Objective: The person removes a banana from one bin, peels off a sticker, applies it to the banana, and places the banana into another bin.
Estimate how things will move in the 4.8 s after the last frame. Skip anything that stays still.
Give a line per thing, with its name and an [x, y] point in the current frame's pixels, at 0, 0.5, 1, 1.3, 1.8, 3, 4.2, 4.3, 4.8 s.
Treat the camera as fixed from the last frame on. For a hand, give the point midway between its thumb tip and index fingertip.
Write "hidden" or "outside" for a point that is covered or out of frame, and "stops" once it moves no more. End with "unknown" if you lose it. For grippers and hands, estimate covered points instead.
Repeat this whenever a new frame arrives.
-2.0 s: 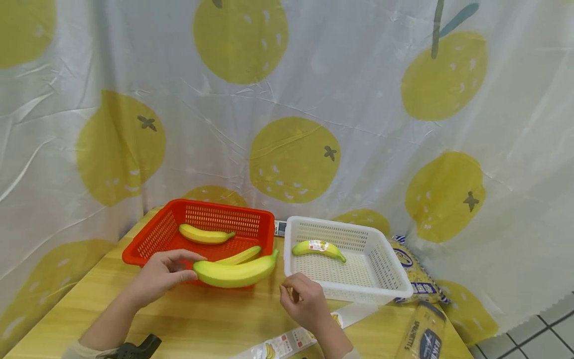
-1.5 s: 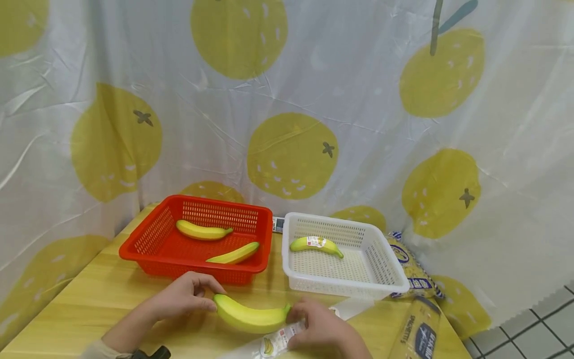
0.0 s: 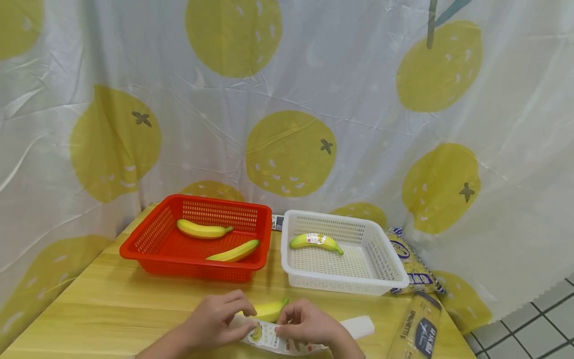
white label backing strip: [291, 343] [293, 331] [290, 331] [285, 333] stops
printed banana sticker: [252, 330] [267, 305] [266, 300] stops
left hand: [248, 322] [264, 320] [262, 315] stops
right hand: [273, 335] [274, 315] [268, 315] [262, 317] stops

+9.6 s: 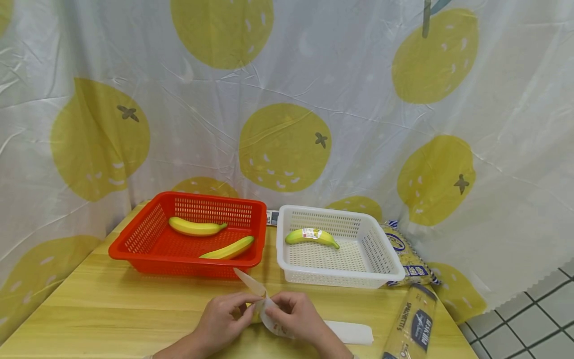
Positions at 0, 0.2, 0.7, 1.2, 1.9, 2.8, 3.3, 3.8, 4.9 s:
white label backing strip: [280, 330] [280, 330] [278, 326] [278, 325] [278, 324] [279, 324] [281, 323] [323, 297] [326, 298]
right hand: [258, 310] [259, 309] [259, 309] [260, 309] [261, 308] [260, 306] [262, 306] [282, 291] [261, 300]

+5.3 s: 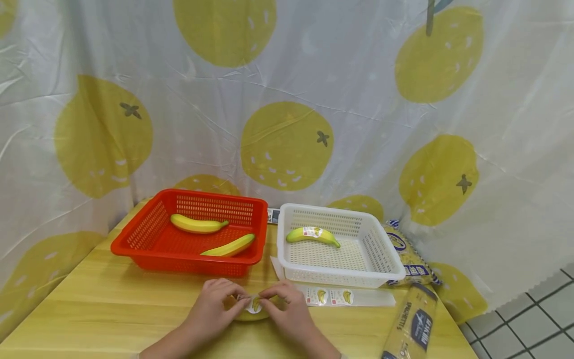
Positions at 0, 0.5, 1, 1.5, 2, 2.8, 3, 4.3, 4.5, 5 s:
yellow banana with green tips: [249, 314] [249, 313] [247, 312] [245, 314] [245, 315] [245, 314] [245, 314] [246, 317] [247, 318] [263, 337]
printed banana sticker: [251, 304] [251, 308] [250, 307] [248, 308] [248, 310] [247, 309] [247, 309] [246, 312] [247, 314] [268, 335]
left hand: [244, 303] [241, 306] [241, 304] [235, 298] [238, 312] [239, 311] [239, 311] [242, 315] [242, 317] [252, 305]
right hand: [253, 301] [249, 307] [247, 305] [251, 308] [246, 313] [246, 310] [246, 310] [247, 316] [247, 318] [272, 342]

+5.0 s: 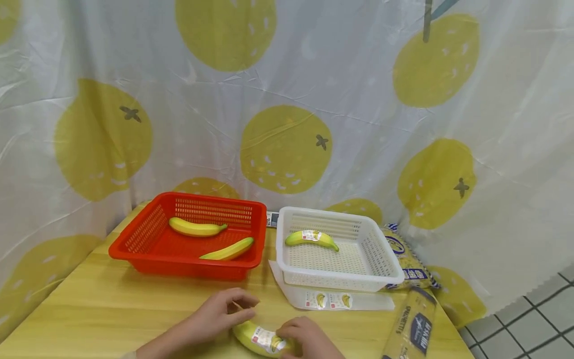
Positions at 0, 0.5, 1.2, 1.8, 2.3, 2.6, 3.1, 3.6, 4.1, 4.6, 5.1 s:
yellow banana with green tips: [262, 341] [311, 352] [325, 250] [309, 255] stops
printed banana sticker: [267, 339] [318, 353] [327, 248] [313, 251] stops
left hand: [251, 309] [281, 268] [280, 268] [281, 268] [282, 268] [282, 269] [282, 269] [284, 263] [191, 238] [188, 255] [194, 260]
right hand: [270, 346] outside [329, 254] [315, 259] [314, 260] [314, 257] [316, 255] [305, 247] [254, 258] [243, 266] [244, 267]

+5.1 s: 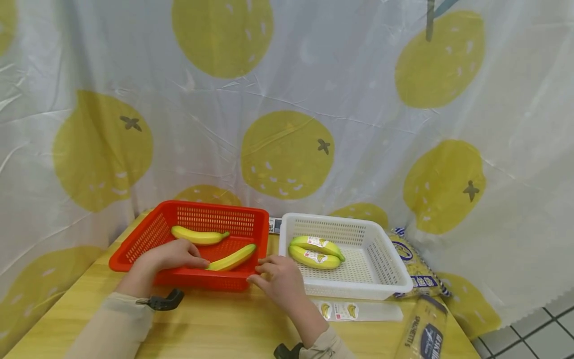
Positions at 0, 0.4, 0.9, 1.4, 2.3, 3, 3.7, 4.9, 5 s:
yellow banana with green tips: [231, 260] [231, 260] [222, 261] [215, 263] [211, 249] [241, 328] [250, 342] stops
left hand: [195, 270] [194, 274] [186, 265] [183, 256] [178, 235] [201, 298] [214, 316] [224, 308] [229, 307]
right hand: [245, 277] [245, 277] [245, 277] [246, 277] [245, 277] [304, 294] [303, 302] [279, 309] [274, 311]

